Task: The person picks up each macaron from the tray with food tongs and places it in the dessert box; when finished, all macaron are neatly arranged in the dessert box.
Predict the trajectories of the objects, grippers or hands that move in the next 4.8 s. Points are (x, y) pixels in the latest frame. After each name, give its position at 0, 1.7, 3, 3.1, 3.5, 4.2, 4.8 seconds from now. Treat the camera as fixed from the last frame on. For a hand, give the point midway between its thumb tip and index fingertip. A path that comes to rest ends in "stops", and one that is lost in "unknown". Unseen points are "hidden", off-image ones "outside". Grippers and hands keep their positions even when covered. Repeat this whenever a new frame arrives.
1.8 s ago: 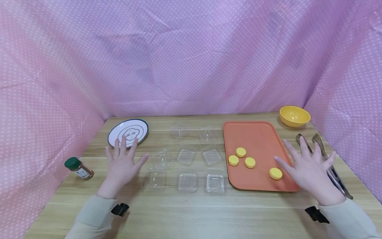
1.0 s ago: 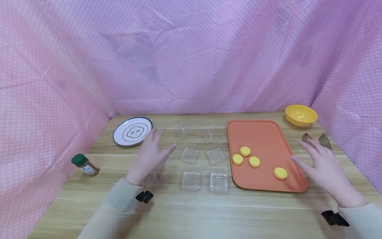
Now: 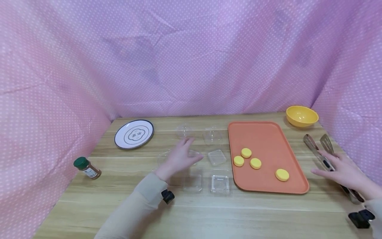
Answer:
metal food tongs: (332, 165) (332, 163) (314, 152) (312, 153) (303, 155) (299, 165) (297, 166)
left hand: (198, 147) (218, 155) (216, 155) unknown
right hand: (320, 159) (329, 162) (312, 156) (310, 156) (299, 159) (291, 169) (287, 169)

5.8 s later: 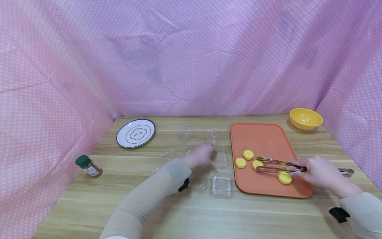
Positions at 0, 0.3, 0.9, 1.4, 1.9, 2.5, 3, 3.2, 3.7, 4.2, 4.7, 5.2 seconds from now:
metal food tongs: (301, 168) (301, 167) (298, 161) (284, 157) (271, 155) (261, 154) (254, 153) (252, 153) (257, 152) (263, 151) (265, 152) (269, 154)
yellow macaron: (257, 165) (257, 163) (252, 158) (241, 154) (231, 152) (224, 153) (219, 155) stops
left hand: (217, 158) (217, 158) (217, 158) (217, 158) (217, 158) (217, 158) (217, 159) (217, 159) (217, 158) (217, 158) (214, 153) (200, 151)
right hand: (291, 171) (291, 169) (286, 162) (273, 158) (261, 156) (251, 156) (244, 156) (243, 156) (246, 155) (251, 153) (253, 154) (256, 156)

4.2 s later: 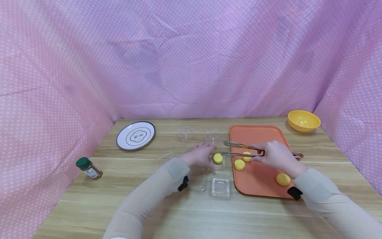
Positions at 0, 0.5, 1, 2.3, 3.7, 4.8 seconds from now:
metal food tongs: (261, 153) (264, 153) (267, 155) (273, 158) (282, 155) (283, 157)
left hand: (216, 159) (213, 154) (199, 152) (189, 156) stops
right hand: (250, 155) (252, 155) (255, 158) (261, 160) (272, 156) (273, 160)

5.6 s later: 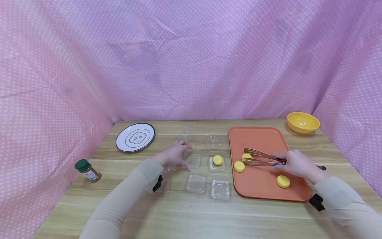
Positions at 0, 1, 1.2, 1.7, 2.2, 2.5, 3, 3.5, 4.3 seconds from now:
metal food tongs: (282, 161) (281, 160) (281, 158) (278, 157) (271, 155) (265, 154) (255, 154) (244, 155) (232, 154)
yellow macaron: (247, 158) (245, 157) (245, 155) (242, 153) (235, 153) (228, 153) (220, 154) (210, 156) (200, 156)
right hand: (271, 165) (271, 162) (271, 160) (269, 159) (262, 158) (254, 156) (245, 157) (235, 157) (222, 156)

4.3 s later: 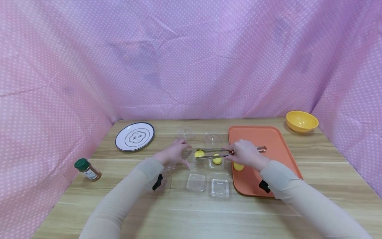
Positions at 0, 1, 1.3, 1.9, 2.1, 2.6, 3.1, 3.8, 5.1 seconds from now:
metal food tongs: (232, 153) (224, 152) (223, 152) (225, 152) (224, 153) (222, 152) (224, 153) (233, 152) (256, 163)
yellow macaron: (199, 155) (194, 154) stops
left hand: (189, 158) (190, 158) (190, 158) (190, 158) (190, 158) (190, 159) (190, 158) (191, 156) (193, 174)
right hand: (221, 155) (214, 154) (213, 154) (215, 155) (215, 155) (213, 158) (214, 154) (221, 153) (245, 164)

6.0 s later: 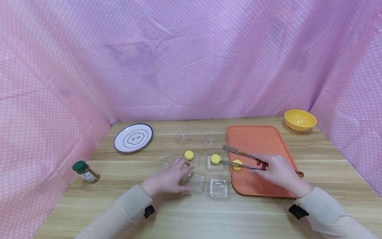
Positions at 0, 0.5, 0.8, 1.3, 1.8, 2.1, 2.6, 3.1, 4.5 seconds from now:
metal food tongs: (261, 165) (266, 163) (273, 160) (275, 162) (273, 166) (272, 167) (272, 167) (274, 167) (268, 164)
yellow macaron: (237, 165) (237, 165) (237, 165) (237, 165) (237, 165) (237, 165) (237, 165) (237, 165) (229, 161)
right hand: (251, 166) (255, 163) (261, 162) (265, 163) (262, 168) (262, 169) (262, 169) (262, 170) (258, 166)

